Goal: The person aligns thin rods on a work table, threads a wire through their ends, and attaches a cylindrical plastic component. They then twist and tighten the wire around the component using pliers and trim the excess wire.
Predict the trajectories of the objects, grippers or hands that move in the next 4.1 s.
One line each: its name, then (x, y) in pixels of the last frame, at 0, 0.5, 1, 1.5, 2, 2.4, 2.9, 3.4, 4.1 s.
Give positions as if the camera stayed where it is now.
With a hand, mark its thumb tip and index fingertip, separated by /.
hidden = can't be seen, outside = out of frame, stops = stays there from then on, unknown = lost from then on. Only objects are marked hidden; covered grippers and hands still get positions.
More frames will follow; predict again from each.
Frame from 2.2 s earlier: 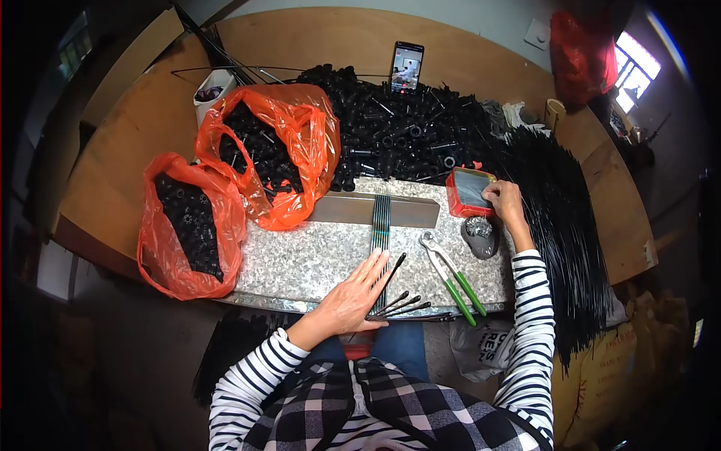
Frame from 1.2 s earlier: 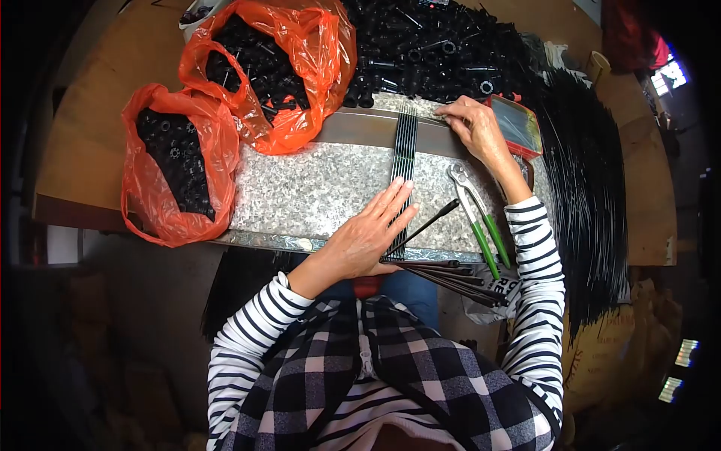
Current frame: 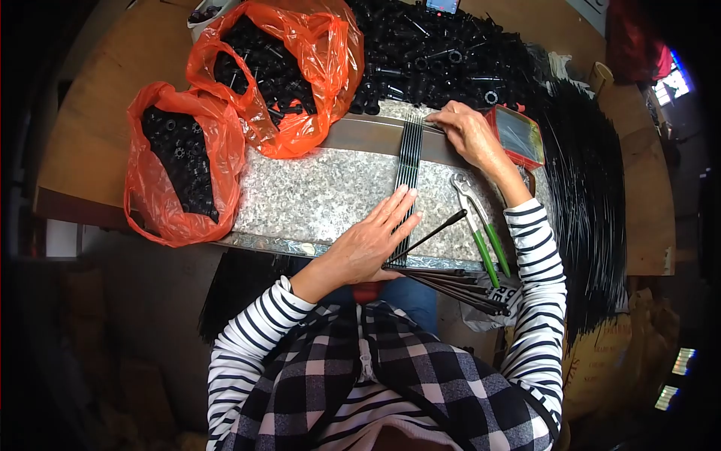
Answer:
bundle of thin black umbrella ribs: (403, 216) (404, 216) (405, 215) (404, 222) (405, 232) (417, 243) (433, 240) (431, 248) (426, 283)
left hand: (390, 273)/(423, 212) (398, 270)/(423, 212) (396, 276)/(422, 215) (403, 268)/(422, 216) (402, 275)/(424, 220) (378, 260)/(400, 216) (448, 290)/(460, 283) (439, 282)/(450, 275) (449, 262)/(460, 236)
right hand: (448, 125)/(435, 116) (447, 125)/(432, 116) (433, 117)/(425, 100) (398, 283)/(397, 268) (404, 291)/(405, 267) (410, 288)/(406, 275) (516, 141)/(517, 137) (534, 140)/(535, 137) (522, 272)/(520, 260)

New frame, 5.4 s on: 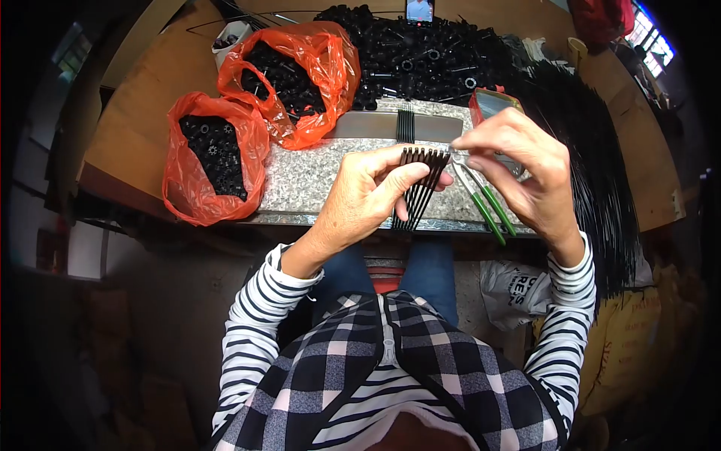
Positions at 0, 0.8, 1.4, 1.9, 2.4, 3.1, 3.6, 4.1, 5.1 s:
bundle of thin black umbrella ribs: (411, 189) (406, 188) (408, 215) (568, 349) (482, 249) (432, 228) (414, 229) (391, 253) (392, 259)
thin silver wire: hidden hidden (392, 127) hidden hidden hidden (429, 202) (407, 196) (396, 196)
thin silver wire: (437, 151) (459, 185) hidden hidden hidden hidden hidden (393, 235) hidden
left hand: (424, 168)/(441, 159) (418, 247)/(425, 191) (404, 244)/(428, 213) (489, 318)/(520, 310) (485, 302)/(514, 295) (357, 231)/(361, 221) (404, 188)/(481, 227) (375, 191)/(377, 197) (310, 115)/(303, 110)
right hand: (475, 158)/(469, 141) (472, 190)/(473, 144) (428, 281)/(419, 268) (543, 401)/(556, 374) (440, 211)/(444, 200) (420, 223)/(412, 222) (412, 217)/(397, 213) (391, 210)/(383, 216) (383, 205)/(382, 211)

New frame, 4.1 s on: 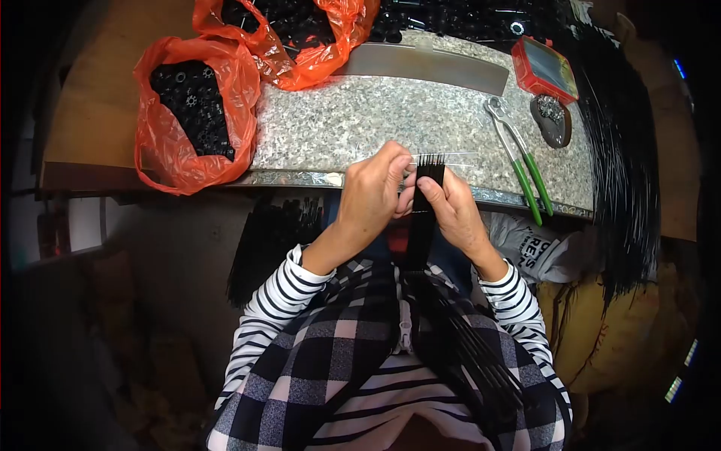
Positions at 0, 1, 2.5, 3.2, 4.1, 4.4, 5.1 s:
bundle of thin black umbrella ribs: (420, 235) (421, 241) (420, 263) (416, 267) stops
thin silver wire: (439, 156) (428, 150) (438, 172) (429, 173) (424, 167) stops
thin silver wire: (425, 212) hidden (426, 229) (423, 229) (420, 224) stops
left hand: (404, 153)/(405, 160) (314, 47)/(304, 41) (404, 147)/(412, 131) (403, 152)/(413, 136) unknown
right hand: (424, 178)/(410, 183) (413, 170)/(410, 176) (429, 195)/(417, 192) (424, 193)/(409, 185) (421, 187)/(408, 187) (419, 188)/(406, 183) (416, 189)/(404, 176)

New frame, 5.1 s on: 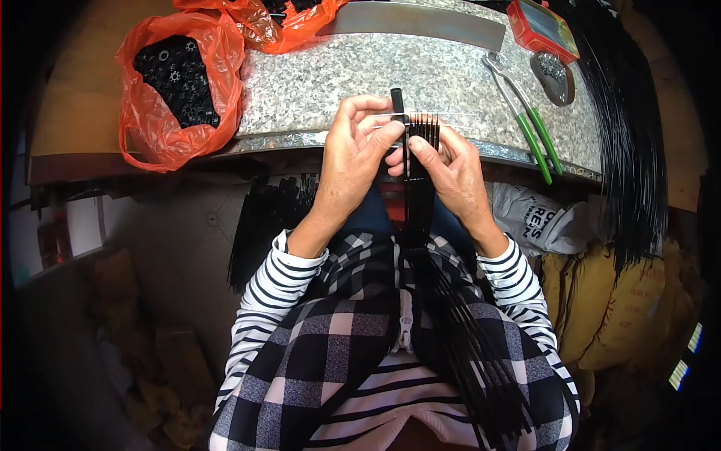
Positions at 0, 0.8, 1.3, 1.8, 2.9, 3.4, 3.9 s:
bundle of thin black umbrella ribs: (418, 220) (416, 218) (417, 222) (417, 228) (423, 213) (409, 179) (409, 199)
thin silver wire: (420, 115) (400, 123) (396, 130) (401, 137) (424, 135) (401, 103) (408, 109)
thin silver wire: (418, 178) (410, 185) (408, 191) (409, 197) hidden hidden hidden
slim black plastic notched cap: (398, 105) (392, 113) (387, 119) (390, 125) (420, 123) (396, 92) (404, 96)
left hand: (392, 122)/(385, 108) (396, 136)/(393, 115) (392, 143)/(393, 120) (392, 147)/(395, 124) (408, 134)/(422, 125) (381, 104)/(398, 98) (387, 108)/(404, 106)
right hand: (415, 139)/(402, 126) (407, 143)/(391, 140) (405, 148)/(383, 150) (408, 154)/(394, 156) (445, 140)/(429, 145) outside outside

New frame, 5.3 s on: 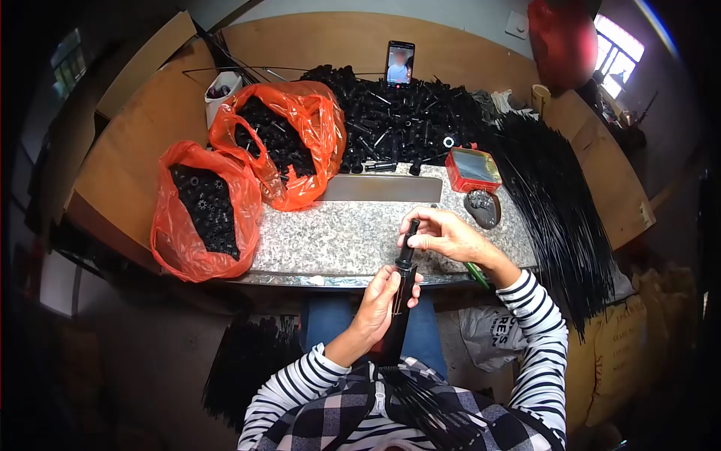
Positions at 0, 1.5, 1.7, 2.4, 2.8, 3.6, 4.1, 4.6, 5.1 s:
thin silver wire: (404, 267) (403, 264) (401, 265) (397, 263) (396, 264) (393, 263) (393, 263) (386, 263) (381, 266)
black cylindrical plastic runner: (409, 244) (405, 241) (402, 242) (396, 240) (395, 242) (391, 241) (386, 242) (379, 243) (374, 244)
left hand: (395, 272)/(403, 271) (395, 269)/(403, 267) (393, 269)/(401, 267) (389, 269)/(397, 266) (389, 269)/(398, 267) (383, 267)/(397, 261) (377, 267)/(397, 268) (372, 267)/(392, 266) (366, 268)/(387, 267)
right hand: (409, 244)/(403, 231) (398, 237)/(408, 226) (394, 240)/(405, 228) (388, 237)/(393, 229) (386, 241)/(389, 233) (392, 246)/(388, 229) (389, 272)/(391, 249) (384, 274)/(394, 263) (388, 273)/(391, 269)

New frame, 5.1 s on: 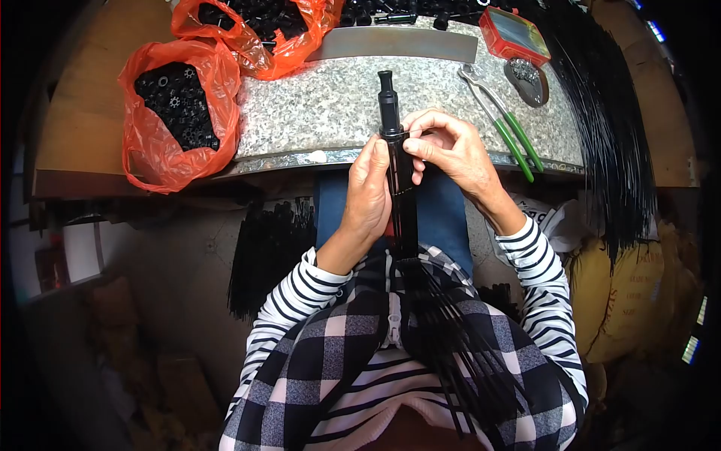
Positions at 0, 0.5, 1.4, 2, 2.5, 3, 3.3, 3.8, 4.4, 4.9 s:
bundle of thin black umbrella ribs: (404, 228) (403, 226) (339, 153) (341, 159) (341, 159) (323, 167) (324, 168) (320, 177) stops
thin silver wire: (400, 135) (399, 130) (339, 107) (341, 113) (341, 113) (327, 126) (326, 125) (319, 134) stops
black cylindrical plastic runner: (389, 105) (385, 102) (306, 82) (312, 87) (311, 89) (293, 100) (294, 100) (285, 112) (286, 108) (292, 108)
left hand: (378, 137)/(409, 137) (376, 134)/(408, 131) (313, 117)/(344, 96) (325, 122)/(347, 100) (318, 121)/(333, 102) (314, 129)/(313, 121) (308, 133)/(297, 114) (310, 143)/(306, 121) (312, 138)/(296, 115) (316, 137)/(316, 113)
right hand: (410, 145)/(414, 140) (407, 135)/(406, 121) (341, 127)/(333, 131) (342, 131)/(328, 128) (344, 130)/(323, 123) (326, 146)/(325, 148) (325, 140)/(323, 154) (323, 155)/(310, 155) (322, 151)/(311, 147) (327, 152)/(314, 142)

